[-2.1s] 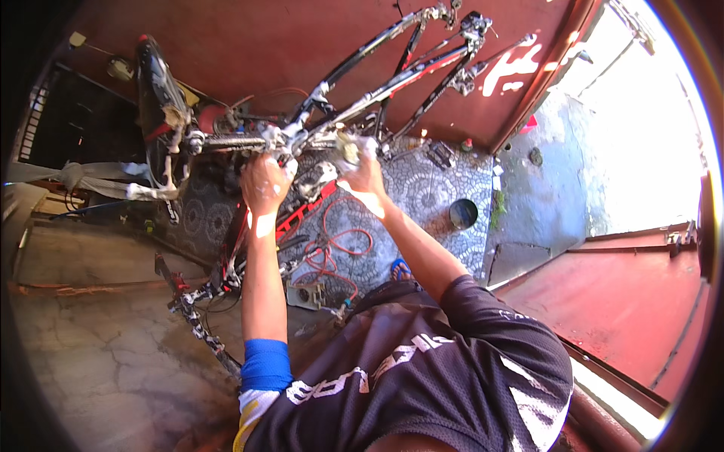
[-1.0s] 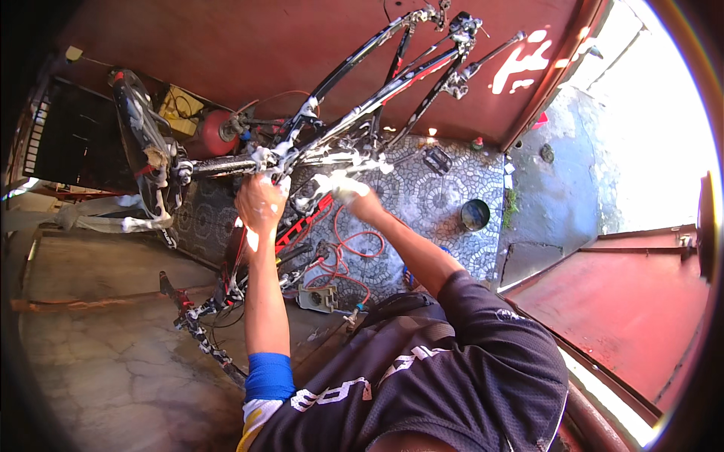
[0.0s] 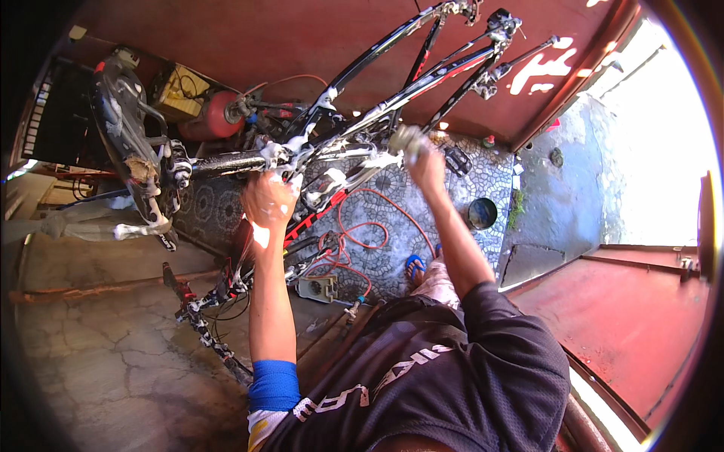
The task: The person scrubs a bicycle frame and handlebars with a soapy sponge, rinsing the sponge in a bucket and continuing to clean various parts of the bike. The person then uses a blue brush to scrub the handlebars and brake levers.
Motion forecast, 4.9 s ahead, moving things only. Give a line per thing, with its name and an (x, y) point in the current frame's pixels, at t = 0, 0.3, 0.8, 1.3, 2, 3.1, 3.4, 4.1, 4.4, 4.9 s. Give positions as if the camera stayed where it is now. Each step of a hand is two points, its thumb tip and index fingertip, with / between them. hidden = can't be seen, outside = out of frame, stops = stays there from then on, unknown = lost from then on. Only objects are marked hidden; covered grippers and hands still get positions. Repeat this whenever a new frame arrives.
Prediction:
black and red bicycle frame: (308, 162) (316, 148) (319, 149) (321, 147) (344, 136) (346, 147) (360, 167) (453, 104) (587, 85) (587, 85)
yellow soapy sponge: (406, 141) (402, 123) (402, 133) (407, 110) (463, 125) (517, 79) (563, 55) outside (537, 6) (602, 118)
left hand: (296, 178)/(275, 171) (298, 161)/(287, 152) (297, 171)/(281, 156) (306, 166)/(288, 161) (322, 152)/(303, 143) (291, 169)/(272, 158) (275, 188)/(266, 183) (461, 128)/(406, 154) (617, 125)/(598, 134) (663, 177)/(669, 172)
right hand: (409, 150)/(408, 141) (408, 116)/(410, 114) (399, 151)/(400, 144) (404, 117)/(410, 111) (468, 141)/(464, 126) (531, 100)/(525, 78) (565, 75)/(560, 48) outside (548, 14)/outside (613, 123)/(593, 114)

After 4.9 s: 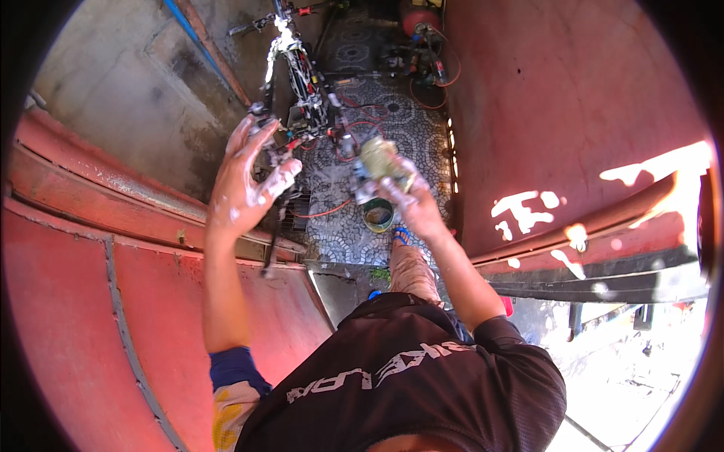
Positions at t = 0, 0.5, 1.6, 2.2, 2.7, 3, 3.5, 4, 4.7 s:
black and red bicycle frame: (300, 85) (297, 65) (304, 65) (310, 43) (309, 37) (304, 53) (299, 52) (322, 37) (320, 39)
yellow soapy sponge: (381, 160) (438, 138) (481, 131) (451, 78) (432, 61) (422, 61) (421, 95) hidden hidden
left hand: (293, 170)/(274, 123) (260, 134)/(251, 130) (266, 146)/(250, 150) (280, 70)/(258, 76) (286, 59)/(266, 69) (273, 71)/(249, 72) (339, 83)/(324, 80) (328, 75)/(321, 79) (328, 82)/(320, 80)
right hand: (384, 180)/(385, 156) (442, 145)/(441, 135) (482, 136)/(481, 126) (454, 80)/(452, 76) (434, 62)/(433, 59) (421, 62)/(424, 60) (422, 97)/(425, 99) (416, 115)/(420, 118) (427, 116)/(429, 118)

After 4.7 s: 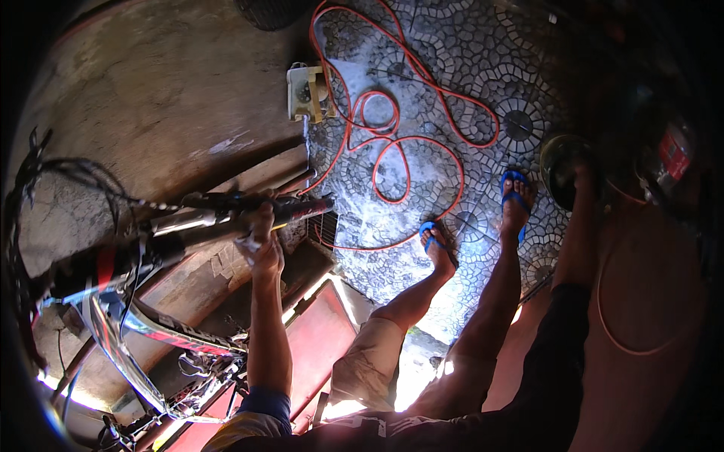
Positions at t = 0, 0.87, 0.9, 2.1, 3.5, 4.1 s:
black and red bicycle frame: (141, 316) (215, 255) (219, 255) (262, 254) (242, 268) (217, 255)
yellow soapy sponge: hidden (167, 230) (157, 230) (230, 164) (278, 169) (191, 173)
left hand: (266, 211)/(248, 195) (301, 168)/(280, 148) (301, 166)/(279, 145) (309, 161)/(290, 147) (303, 175)/(285, 158) (249, 186)/(227, 163)
right hand: (574, 145)/(576, 141) (196, 239)/(154, 228) (188, 238)/(147, 233) (224, 159)/(219, 150) (291, 177)/(283, 162) (188, 168)/(195, 152)

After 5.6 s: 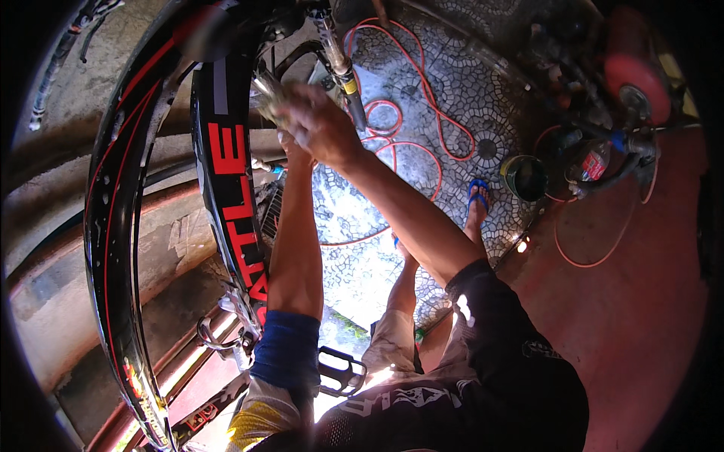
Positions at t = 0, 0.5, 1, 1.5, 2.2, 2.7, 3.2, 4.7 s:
black and red bicycle frame: (226, 186) (206, 194) (190, 199) (188, 204) (192, 211) (204, 214) (200, 224) (203, 204)
yellow soapy sponge: (271, 104) (319, 132) (309, 148) (317, 154) (325, 168) (311, 183) (325, 165) (344, 153)
left hand: (320, 120)/(306, 104) (313, 116)/(302, 109) (316, 110)/(305, 116) (307, 111)/(294, 113) (290, 115)/(277, 107) (304, 113)/(285, 117) (303, 112)/(296, 109) (310, 137)/(290, 108)
right hand: (299, 117)/(282, 104) (326, 143)/(324, 133) (307, 155)/(309, 142) (320, 154)/(335, 141) (316, 163)/(320, 162) (299, 178)/(312, 173) (316, 151)/(322, 156) (325, 139)/(334, 142)

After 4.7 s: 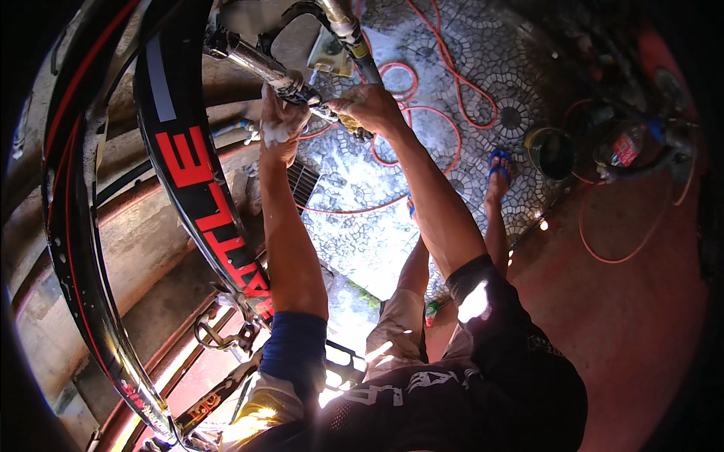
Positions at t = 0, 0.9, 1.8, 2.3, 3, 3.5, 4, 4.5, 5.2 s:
black and red bicycle frame: (195, 186) (210, 213) (172, 177) (185, 185) (182, 174) (185, 181) (183, 182) (180, 183) (183, 190)
yellow soapy sponge: (352, 120) (385, 128) (379, 159) (378, 135) (375, 142) (361, 135) (373, 132) (367, 139) (372, 150)
left hand: (309, 104)/(287, 73) (329, 84)/(312, 73) (314, 75)/(315, 43) (312, 68)/(319, 53) (308, 36)/(268, 61) (297, 42)/(261, 78) (298, 51)/(253, 85) (293, 53)/(264, 71) (286, 70)/(266, 73)
right hand: (329, 105)/(341, 107) (376, 126)/(376, 121) (374, 151)/(373, 146) (387, 138)/(386, 127) (371, 145)/(369, 133) (368, 143)/(367, 130) (367, 141)/(363, 133) (367, 143)/(362, 140) (378, 152)/(372, 147)

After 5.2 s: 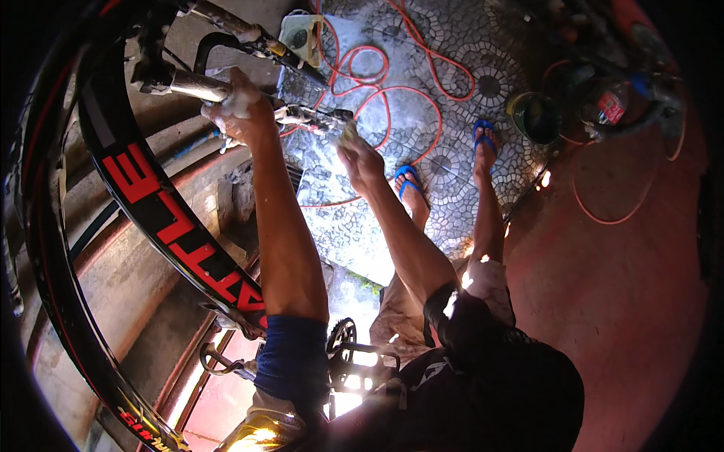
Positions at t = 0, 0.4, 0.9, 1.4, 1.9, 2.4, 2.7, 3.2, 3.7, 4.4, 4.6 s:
black and red bicycle frame: (161, 212) (161, 214) (157, 212) (135, 224) (115, 234) (112, 229) (112, 231) (108, 229) (104, 218) stops
yellow soapy sponge: (350, 138) (340, 128) (342, 126) (351, 104) (362, 130) (360, 132) (362, 145) (362, 133) (396, 125) (388, 138) (376, 133)
left hand: (246, 69)/(226, 76) (252, 64)/(217, 101) (246, 80)/(241, 89) (251, 92)/(257, 100) (259, 71)/(261, 85) (254, 76)/(262, 85) (255, 80)/(262, 86) (248, 76)/(245, 82) (246, 71)/(239, 82) (234, 71)/(230, 77) (234, 74)/(228, 81)
right hand: (355, 139)/(349, 135) (343, 129)/(340, 124) (358, 139)/(347, 130) (355, 114)/(347, 112) (355, 130)/(355, 136) (359, 130)/(351, 130) (369, 141)/(357, 139) (346, 146)/(357, 135) (395, 128)/(388, 124) (376, 141)/(383, 129) (374, 139)/(376, 125)

